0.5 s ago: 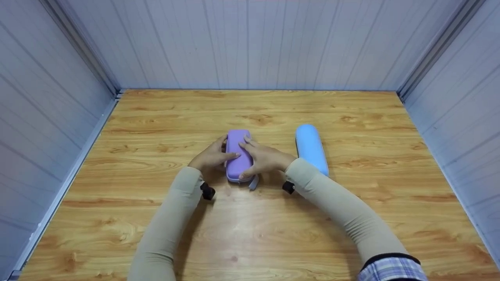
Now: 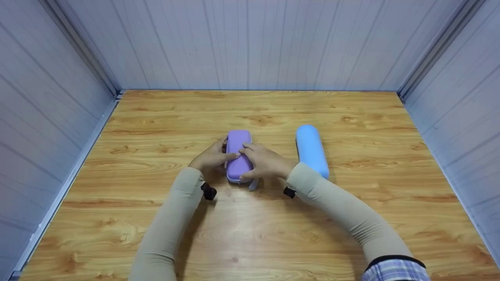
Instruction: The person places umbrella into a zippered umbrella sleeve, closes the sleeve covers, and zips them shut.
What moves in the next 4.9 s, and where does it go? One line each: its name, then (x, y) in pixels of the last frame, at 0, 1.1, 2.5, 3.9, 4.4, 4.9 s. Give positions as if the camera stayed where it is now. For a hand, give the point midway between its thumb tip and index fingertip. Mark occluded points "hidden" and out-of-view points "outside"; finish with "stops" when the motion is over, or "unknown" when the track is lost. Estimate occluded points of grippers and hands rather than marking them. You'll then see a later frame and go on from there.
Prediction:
right hand: (237, 162) (235, 181) (242, 182) (252, 172) (252, 174) (255, 180)

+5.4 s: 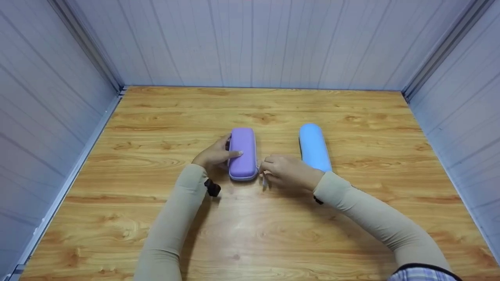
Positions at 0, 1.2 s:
right hand: (260, 173) (297, 154)

